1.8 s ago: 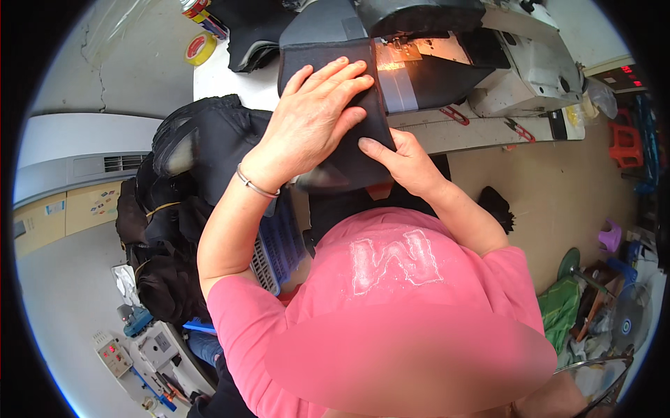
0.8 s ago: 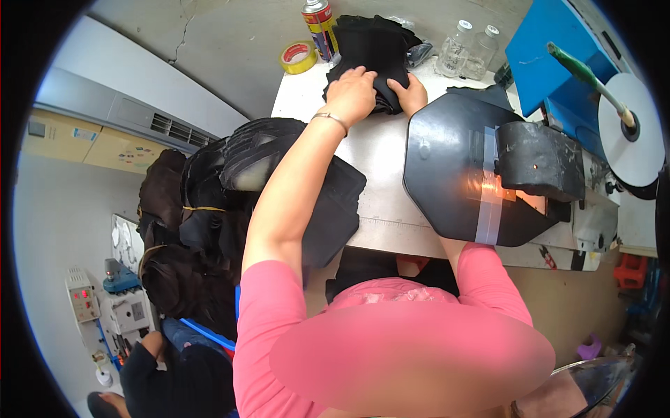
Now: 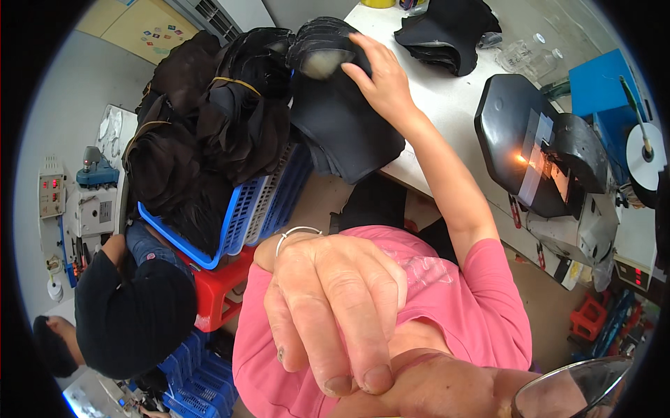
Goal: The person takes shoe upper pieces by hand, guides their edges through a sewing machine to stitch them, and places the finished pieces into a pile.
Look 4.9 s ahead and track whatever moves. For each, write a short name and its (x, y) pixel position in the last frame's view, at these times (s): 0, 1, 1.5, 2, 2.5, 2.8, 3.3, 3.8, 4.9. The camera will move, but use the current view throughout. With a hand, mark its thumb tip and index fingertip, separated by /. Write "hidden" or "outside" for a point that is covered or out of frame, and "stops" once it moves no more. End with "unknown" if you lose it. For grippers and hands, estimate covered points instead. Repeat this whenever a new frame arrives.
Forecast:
black shoe upper piece: (340, 113) (345, 113) (346, 110) (449, 146) (430, 172) (430, 180) (437, 170) (450, 156) hidden
left hand: (281, 372)/(331, 387) (319, 72)/(301, 40) (321, 78)/(315, 52) (485, 86)/(498, 59) (508, 158)/(523, 149) (515, 157)/(530, 148) (517, 153)/(527, 146) (505, 163)/(520, 139) (527, 115)/(537, 97)
right hand: (347, 68)/(352, 42) (344, 75)/(348, 51) (349, 77)/(356, 67) (483, 183)/(475, 167) (491, 202)/(477, 192) (494, 208)/(484, 199) (494, 212)/(517, 204) (502, 206)/(526, 191) (481, 218)/(491, 199)

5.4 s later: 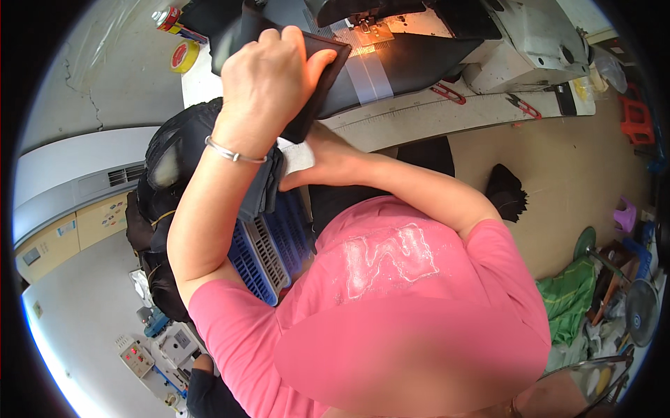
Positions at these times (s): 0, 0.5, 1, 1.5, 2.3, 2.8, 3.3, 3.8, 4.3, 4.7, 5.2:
black shoe upper piece: (304, 68) (298, 87) (325, 139) (355, 121) (345, 82) (322, 53) (278, 31) (284, 126) (239, 140) (211, 11) (211, 70)
left hand: (329, 54)/(286, 51) (304, 33)/(267, 43) (328, 78)/(343, 49) (342, 70)/(356, 39) (353, 65)/(325, 36) (340, 35)/outside (298, 9)/outside (321, 127)/(310, 54) (237, 141)/(231, 123) (208, 27)/(200, 22) (204, 63)/(201, 49)
right hand: (279, 166)/(277, 117) (251, 133)/(256, 109) (353, 126)/(337, 126) (386, 117)/(374, 124) (396, 104)/(400, 88) (367, 105)/(365, 66) (341, 86)/(348, 53) (345, 140)/(327, 124) (299, 114)/(290, 108) (255, 10)/(259, 7) (280, 109)/(268, 93)

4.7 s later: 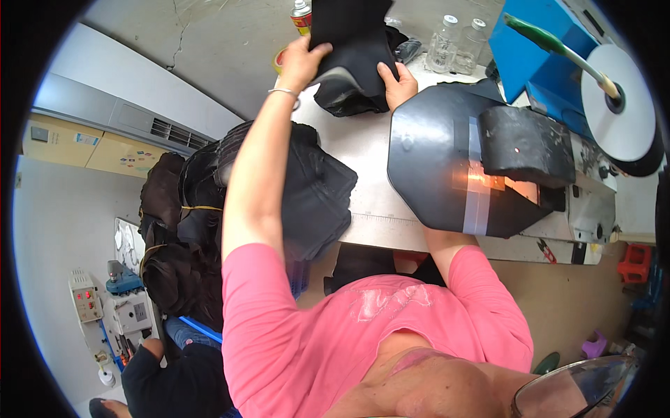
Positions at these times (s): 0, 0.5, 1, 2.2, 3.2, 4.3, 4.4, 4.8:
black shoe upper piece: (351, 44) (381, 65) stops
black shoe upper piece: (304, 188) (304, 188) (304, 188) (293, 187) (392, 202) (401, 233) (400, 234) (405, 229)
left hand: (332, 53)/(324, 42) (326, 95)/(326, 77) (291, 242)/(278, 227) (247, 180)/(242, 167) (348, 136)/(324, 99) (445, 199)/(464, 177) (446, 195)/(465, 174) (452, 189)/(472, 170)
right hand: (379, 66)/(380, 63) (360, 175)/(358, 156) (334, 214)/(329, 193) (306, 176)/(309, 152) (429, 232)/(420, 235) (447, 249)/(432, 240) (448, 247)/(434, 238) (456, 243)/(447, 235)

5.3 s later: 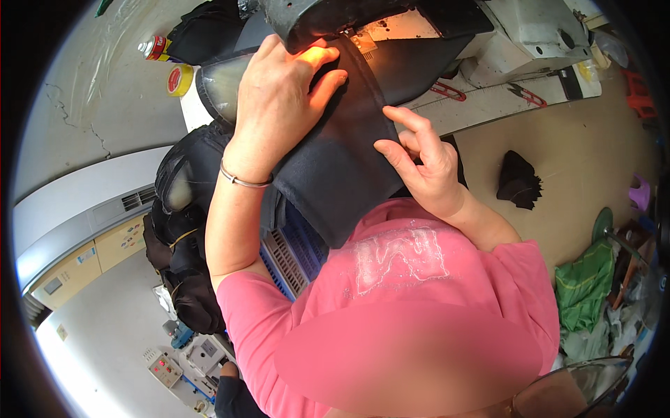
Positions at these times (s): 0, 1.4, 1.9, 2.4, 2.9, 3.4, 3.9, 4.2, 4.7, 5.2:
black shoe upper piece: (333, 141) (269, 42) (264, 58) (291, 132) (331, 147) (356, 138) (359, 124) (342, 116) (323, 85) (271, 56)
left hand: (338, 77)/(332, 53) (312, 36)/(301, 10) (318, 80)/(285, 53) (296, 60)/(254, 74) (313, 90)/(326, 55) (327, 80)/(340, 47) (339, 66)/(325, 51) (343, 74)/(314, 46) (333, 49)/(304, 10) (294, 29)/outside
right hand: (379, 146)/(387, 108) (368, 131)/(366, 85) (348, 177)/(343, 145) (300, 147)/(287, 137) (355, 156)/(340, 155) (385, 138)/(364, 136) (394, 132)/(406, 99) (386, 131)/(386, 96) (371, 124)/(369, 86) (336, 89)/(339, 52)

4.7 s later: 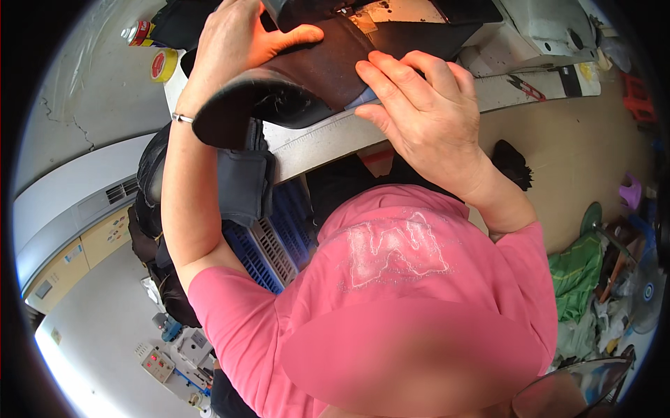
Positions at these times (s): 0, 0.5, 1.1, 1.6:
black shoe upper piece: (314, 68) (257, 38) (286, 129) (183, 85)
left hand: (326, 30)/outside (283, 9)/outside (301, 130)/(262, 85) (157, 101)/(146, 89)
right hand: (365, 111)/(365, 70) (327, 72)/(332, 33) (317, 157)/(305, 138) (210, 63)/(219, 57)

